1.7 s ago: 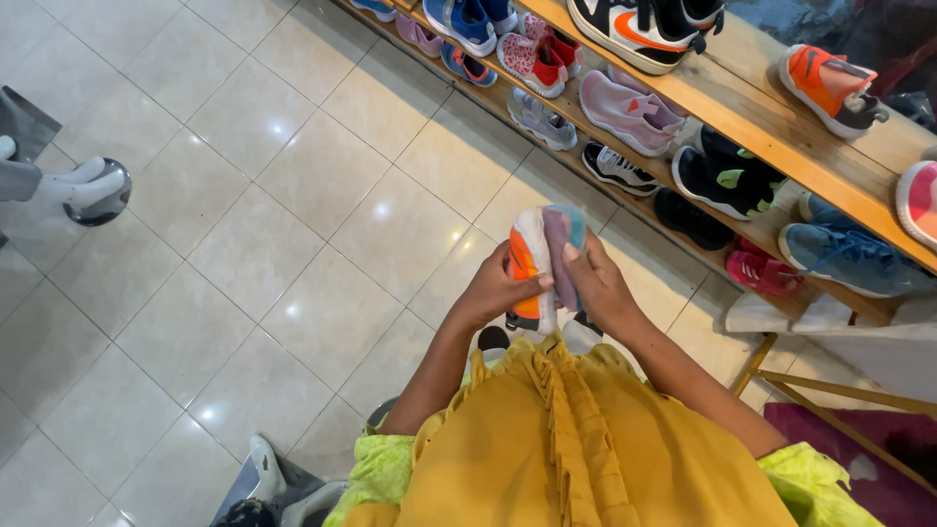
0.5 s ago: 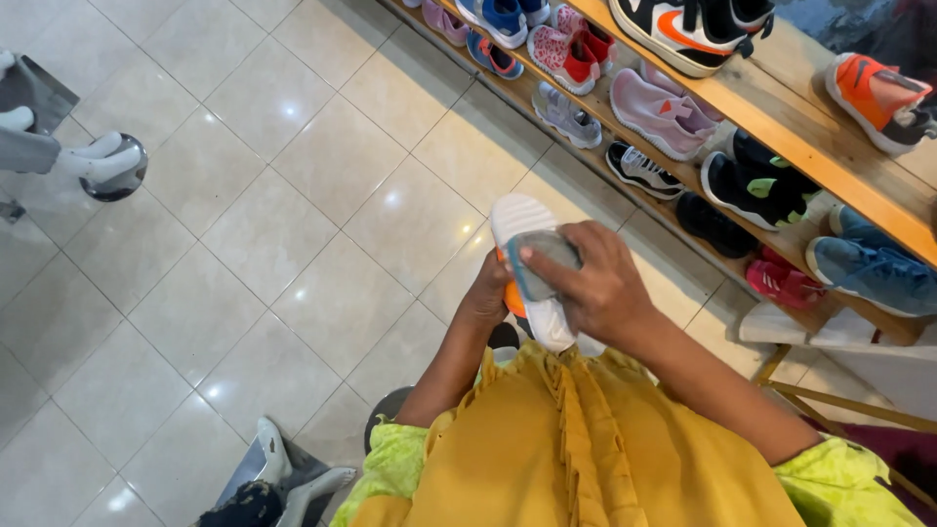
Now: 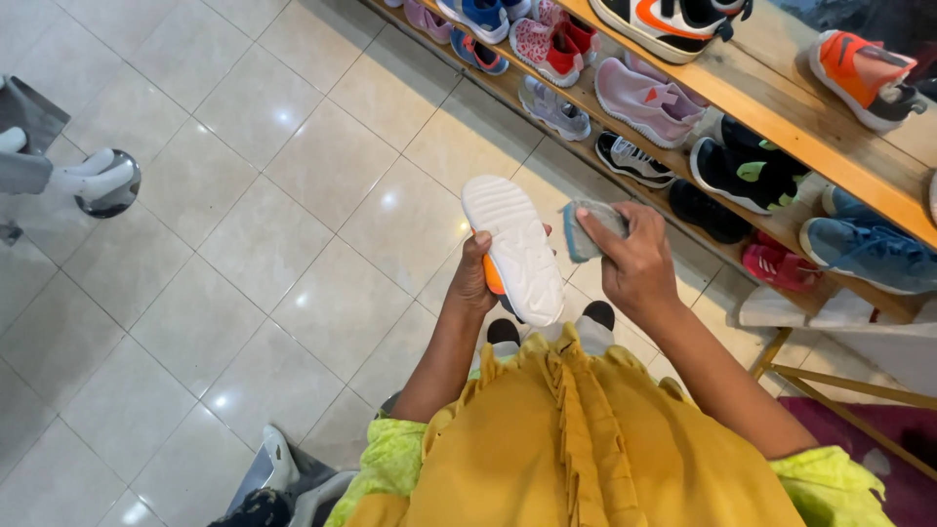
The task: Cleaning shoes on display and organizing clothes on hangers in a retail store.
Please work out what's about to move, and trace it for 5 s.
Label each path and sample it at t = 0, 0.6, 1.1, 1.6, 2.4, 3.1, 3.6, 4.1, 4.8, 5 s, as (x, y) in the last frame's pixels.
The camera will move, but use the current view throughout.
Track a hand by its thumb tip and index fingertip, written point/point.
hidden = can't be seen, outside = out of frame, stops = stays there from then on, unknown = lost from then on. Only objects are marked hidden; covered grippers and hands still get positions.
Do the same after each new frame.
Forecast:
blue and gray sponge: (591, 230) (648, 228) (877, 105) (897, 102) (865, 112) (592, 114) (517, 191) (543, 248) (528, 249) (564, 214)
orange toddler sneaker: (511, 252) (587, 201) (765, 146) (780, 127) (832, 103) stops
orange toddler sneaker with red tag: (870, 79) (870, 79) (870, 79) (886, 60) (805, 67) (556, 192) (513, 245) (499, 217) (508, 210) (515, 224)
left hand: (490, 233)/(525, 206) (576, 177)/(600, 169) (788, 114)/(759, 117) (811, 110)/(755, 133) (758, 84)/(784, 81) (532, 188)/(547, 182) (485, 233)/(526, 231) (469, 226)/(521, 230) (486, 215)/(522, 208) (492, 215)/(536, 211)
right hand: (595, 254)/(563, 227) (669, 243)/(652, 207) (861, 125)/(913, 85) (873, 120)/(908, 86) (821, 131)/(847, 89) (585, 168)/(579, 111) (557, 184)/(521, 151) (573, 246)/(541, 209) (567, 244)/(533, 209) (570, 218)/(545, 200)

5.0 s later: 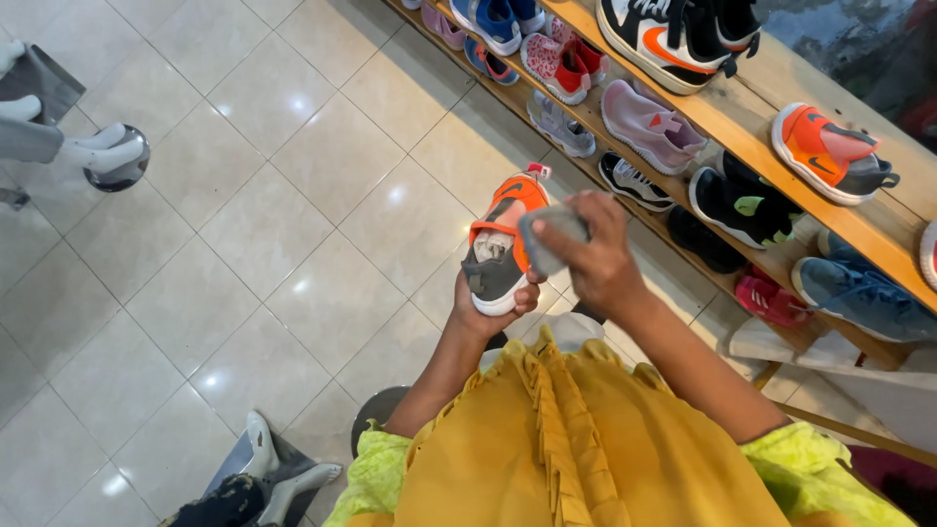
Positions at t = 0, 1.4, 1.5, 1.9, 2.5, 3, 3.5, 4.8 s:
blue and gray sponge: (550, 242) (592, 289) (614, 277) (705, 272) (773, 319) (785, 346) (801, 336) (834, 317)
orange toddler sneaker with red tag: (504, 244) (552, 277) (562, 275) (647, 302) (674, 303) (676, 291) (727, 291) (757, 344)
left hand: (482, 234)/(525, 234) (534, 266)/(575, 286) (545, 265)/(585, 287) (623, 281)/(672, 307) (650, 285)/(701, 296) (692, 291)/(704, 292) (756, 332)/(715, 291) (733, 333)/(722, 303)
right hand: (557, 246)/(532, 227) (617, 299)/(605, 264) (628, 295)/(617, 265) (714, 301)/(720, 265) (764, 337)/(796, 303) (788, 347)/(815, 324) (796, 344)/(809, 324) (818, 335)/(807, 310)

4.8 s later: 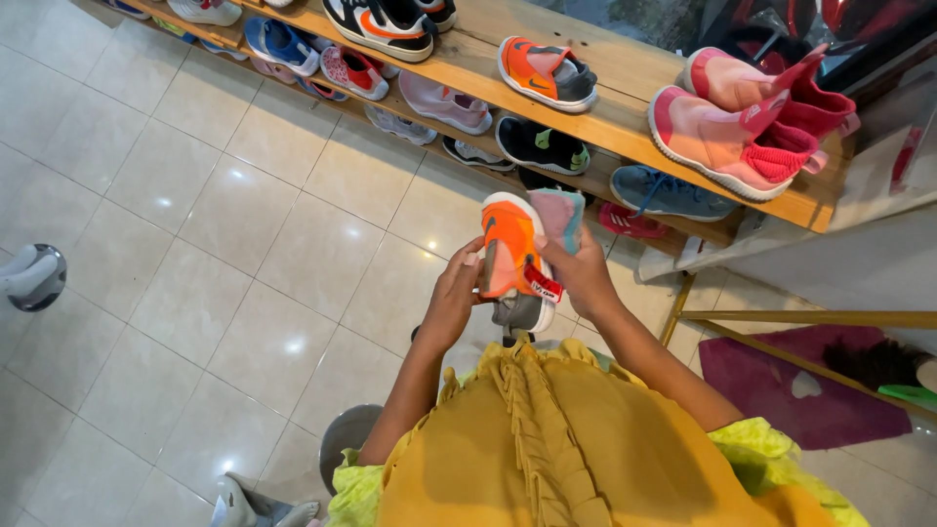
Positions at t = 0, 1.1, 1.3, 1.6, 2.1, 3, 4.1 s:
blue and gray sponge: (558, 218) (514, 236) (522, 274) (555, 275) (567, 270) hidden (721, 145)
orange toddler sneaker with red tag: (515, 263) (511, 295) (496, 278) (489, 266) (517, 203) hidden (556, 23)
pink slip-on sneaker: (731, 143) (731, 143) (731, 143) (731, 143) (731, 143) (731, 143) (706, 150)
left hand: (477, 260)/(482, 237) (488, 289)/(503, 247) (467, 270)/(498, 247) (449, 239)/(486, 224) (482, 171)/(513, 169) (531, 49)/(531, 53) (588, 130)/(596, 110)
right hand: (544, 238)/(542, 220) (538, 256)/(501, 229) (545, 273)/(520, 242) (564, 276)/(542, 251) (551, 268)/(578, 216) outside (709, 149)/(749, 127)

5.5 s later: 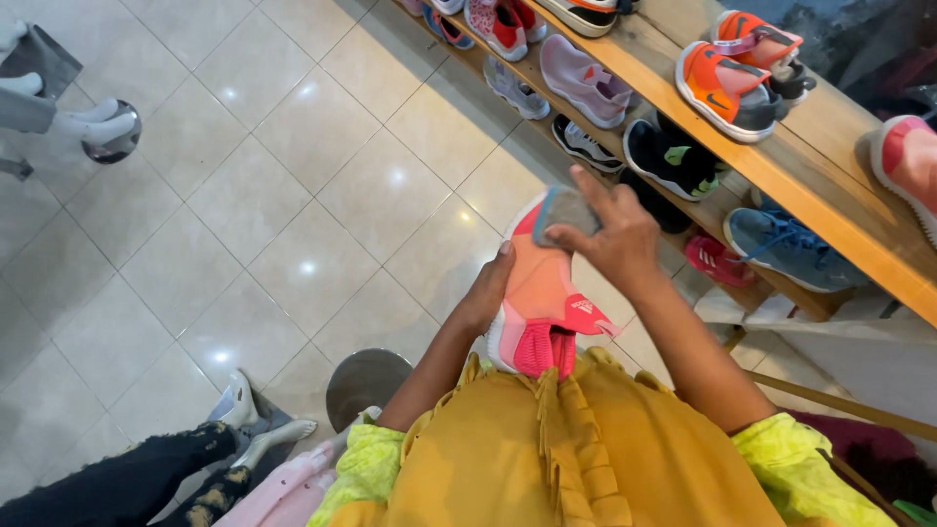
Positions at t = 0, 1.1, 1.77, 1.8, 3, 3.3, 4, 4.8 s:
blue and gray sponge: (564, 218) (465, 222) (516, 290) (531, 286) (758, 270) (886, 312) (847, 280) (859, 244)
pink slip-on sneaker: (539, 290) (419, 288) (485, 249) (487, 249) (713, 229) (718, 237) (731, 267) (723, 296)
left hand: (505, 241)/(542, 244) (364, 251)/(421, 238) (446, 208)/(498, 215) (454, 207)/(503, 217) (702, 219)/(671, 210) (690, 202)/(724, 201) (720, 238)/(744, 267) (731, 258)/(738, 255)
right hand: (546, 238)/(573, 175) (454, 220)/(484, 213) (514, 284)/(516, 261) (537, 278)/(537, 263) (754, 308)/(764, 255) (839, 339)/(872, 298) (824, 304)/(857, 257) (833, 271)/(872, 233)

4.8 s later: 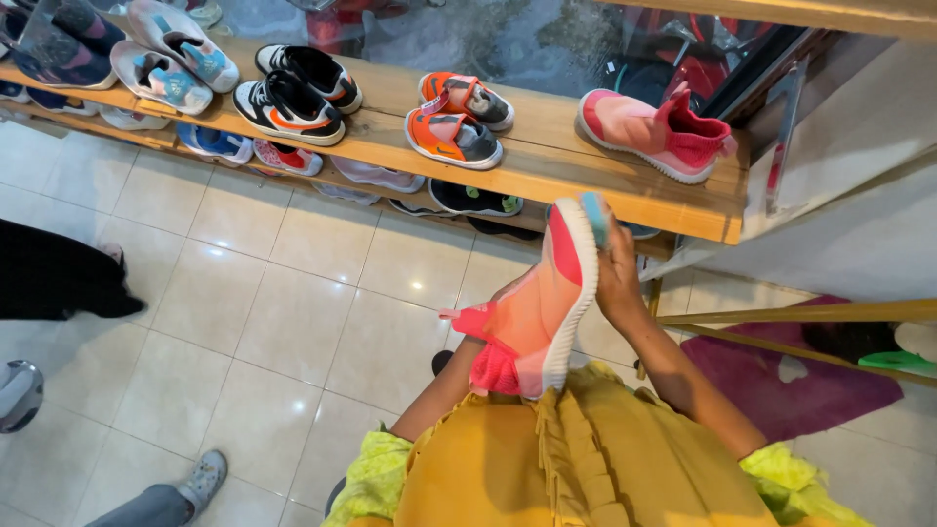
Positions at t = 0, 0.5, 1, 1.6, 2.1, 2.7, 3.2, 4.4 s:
blue and gray sponge: (594, 220) (583, 245) (552, 212) (528, 267) (619, 247) (656, 166) (640, 176) (685, 258)
pink slip-on sneaker: (539, 305) (527, 302) (531, 263) (510, 228) (537, 261) (596, 232) (607, 206) (645, 163)
pink slip-on sneaker: (653, 133) (653, 133) (653, 133) (653, 133) (653, 133) (653, 133) hidden (643, 197)
left hand: (520, 274)/(535, 263) (487, 279)/(528, 259) (535, 275)/(540, 230) (523, 247)/(525, 216) (535, 253)/(538, 228) (598, 191)/(601, 196) (611, 192)/(611, 207) (589, 238)/(592, 221)
right hand: (590, 249)/(598, 206) (579, 266)/(578, 233) (560, 249)/(549, 201) (563, 280)/(530, 244) (633, 268)/(612, 227) (666, 175)/(686, 138) (658, 175)/(669, 161) (665, 258)/(701, 231)

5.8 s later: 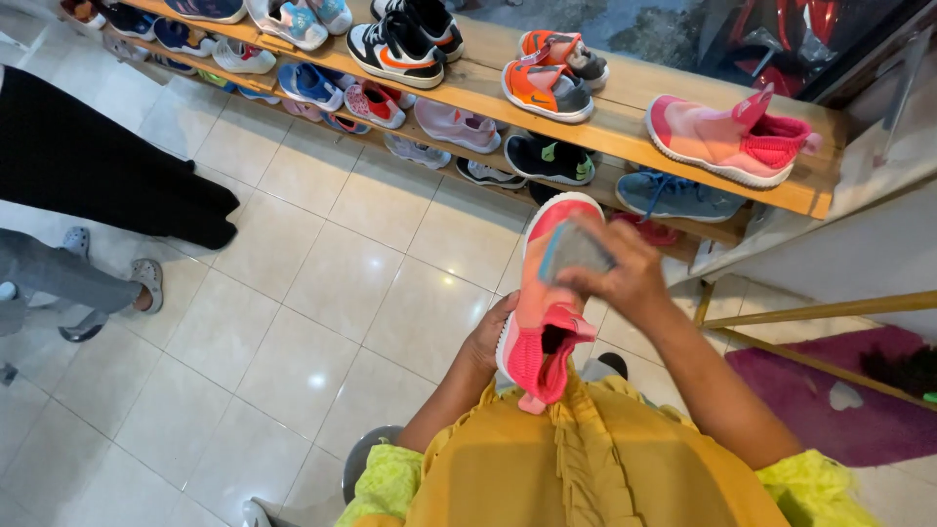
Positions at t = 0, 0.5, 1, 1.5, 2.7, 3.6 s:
blue and gray sponge: (574, 253) (621, 207) (612, 219) (600, 293) (651, 289) (692, 369)
pink slip-on sneaker: (548, 300) (544, 298) (574, 317) (555, 292) (576, 321) (604, 322)
left hand: (518, 291)/(561, 291) (516, 291)/(559, 294) (550, 304)/(569, 301) (523, 289)/(575, 304) (569, 317)/(613, 293) (604, 312)/(616, 283)
right hand: (567, 279)/(581, 217) (593, 227)/(649, 184) (595, 212)/(631, 189) (628, 264)/(597, 267) (639, 309)/(636, 286) (698, 378)/(687, 341)

